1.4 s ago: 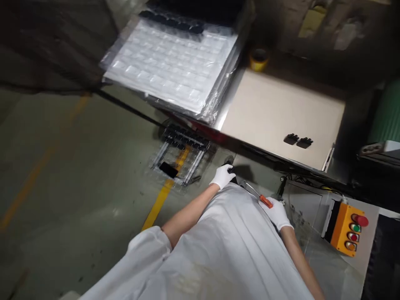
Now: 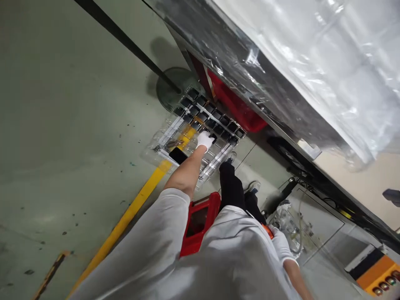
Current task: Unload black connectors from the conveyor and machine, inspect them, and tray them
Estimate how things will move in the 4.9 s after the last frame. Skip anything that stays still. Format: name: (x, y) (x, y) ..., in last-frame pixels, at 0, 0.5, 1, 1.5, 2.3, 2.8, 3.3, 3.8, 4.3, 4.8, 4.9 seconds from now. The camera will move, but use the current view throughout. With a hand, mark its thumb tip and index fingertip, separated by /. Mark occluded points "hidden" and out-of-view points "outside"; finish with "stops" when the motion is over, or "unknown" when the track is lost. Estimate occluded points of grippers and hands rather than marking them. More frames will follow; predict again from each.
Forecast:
orange-handled tool: hidden hidden (361, 255) (375, 237) stops
left hand: (215, 137)/(212, 136) (218, 157)/(216, 155) (229, 194)/(226, 193) unknown

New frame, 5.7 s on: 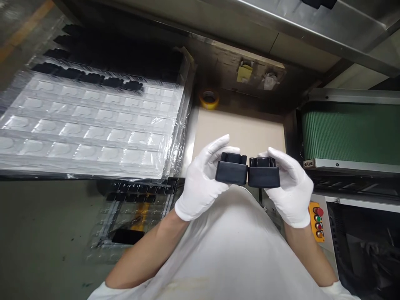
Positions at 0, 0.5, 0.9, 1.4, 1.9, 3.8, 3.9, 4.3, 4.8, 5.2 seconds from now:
black connector: (264, 172) (267, 171) (273, 168) (260, 176) (250, 171) hidden (263, 154) (267, 156) stops
black connector: (232, 169) (229, 174) (238, 176) (246, 172) (221, 169) (255, 156) (253, 156) (246, 157) (246, 157) hidden
left hand: (247, 181)/(231, 138) (245, 188)/(229, 140) (252, 187)/(240, 146) (253, 172)/(252, 148) (233, 174)/(233, 162) (255, 157)/(255, 155) (256, 158)/(255, 156) (274, 152)/(268, 153) outside outside
right hand: (257, 177)/(268, 151) (267, 178)/(269, 169) (275, 166)/(294, 139) (261, 178)/(266, 161) (254, 165)/(245, 165) unknown

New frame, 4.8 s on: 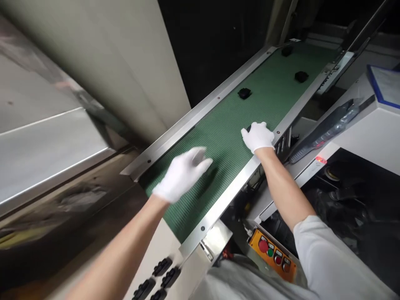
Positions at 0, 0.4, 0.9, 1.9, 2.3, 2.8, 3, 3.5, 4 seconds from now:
black connector: (249, 128) (240, 139) (222, 161) outside outside hidden hidden hidden hidden
black connector: (244, 93) (248, 103) (188, 173) hidden outside hidden hidden hidden hidden
left hand: (211, 158)/(206, 150) (249, 101)/(247, 93) (197, 179)/(187, 162) outside outside unknown
right hand: (244, 127)/(252, 129) (248, 133)/(244, 136) (218, 167)/(216, 149) outside outside unknown

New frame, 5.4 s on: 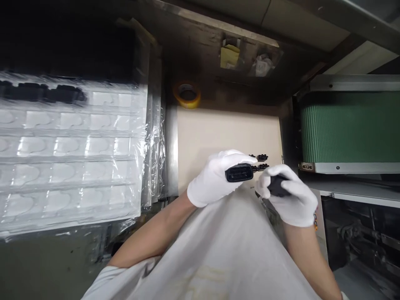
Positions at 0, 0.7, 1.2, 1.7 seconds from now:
black connector: (277, 186) (256, 189) hidden hidden
black connector: (239, 173) (229, 173) (250, 146) hidden
left hand: (250, 171)/(259, 166) (232, 172)/(238, 171) (249, 150)/(245, 148) unknown
right hand: (281, 183)/(270, 174) (252, 199)/(241, 184) unknown

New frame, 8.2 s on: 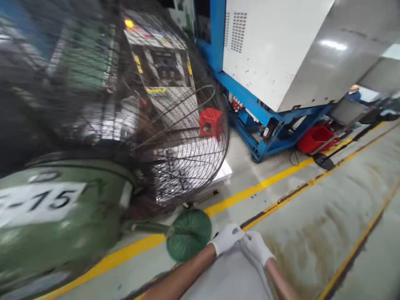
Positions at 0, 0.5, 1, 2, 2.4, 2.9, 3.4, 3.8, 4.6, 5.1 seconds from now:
black connector: hidden hidden hidden hidden (168, 66) (169, 66) (169, 66) (169, 66) (137, 81) (101, 117)
black connector: hidden hidden hidden hidden (161, 65) (159, 63) (161, 65) (159, 63) (120, 91) (100, 121)
left hand: (244, 237)/(238, 240) (241, 154)/(240, 158) (223, 122)/(224, 126) (149, 79)/(150, 83) (154, 67)/(152, 69) (162, 62)/(162, 64) (162, 66)/(163, 64) (161, 64)/(161, 62) (123, 88)/(123, 93) (102, 120)/(99, 121)
right hand: (241, 239)/(243, 247) (241, 158)/(241, 160) (221, 124)/(223, 124) (175, 81)/(176, 84) (166, 65)/(167, 66) (165, 66)/(166, 67) (166, 66)/(167, 67) (166, 66)/(167, 68) (136, 80)/(137, 81) (102, 114)/(101, 117)

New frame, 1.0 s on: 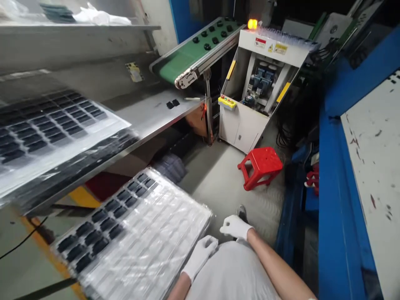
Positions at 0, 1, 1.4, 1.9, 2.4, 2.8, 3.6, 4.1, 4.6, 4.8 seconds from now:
black connector: hidden hidden (257, 88) (258, 89) (258, 88) (258, 88) (205, 94) (143, 115) stops
black connector: hidden hidden (251, 84) (250, 82) (251, 84) (250, 82) (172, 100) (133, 120) stops
left hand: (218, 244)/(214, 250) (214, 97)/(213, 101) (238, 85)/(237, 86) (252, 82)/(252, 84) (250, 86)/(253, 84) (250, 83)/(253, 81) (178, 97)/(176, 102) (134, 120)/(135, 119) (167, 102)/(165, 100) (169, 102)/(168, 102)
right hand: (224, 230)/(226, 233) (242, 109)/(242, 113) (254, 86)/(256, 88) (254, 87)/(254, 88) (254, 87)/(255, 88) (254, 87)/(254, 89) (201, 93)/(203, 94) (142, 114)/(141, 116) (171, 101)/(167, 101) (175, 102)/(175, 101)

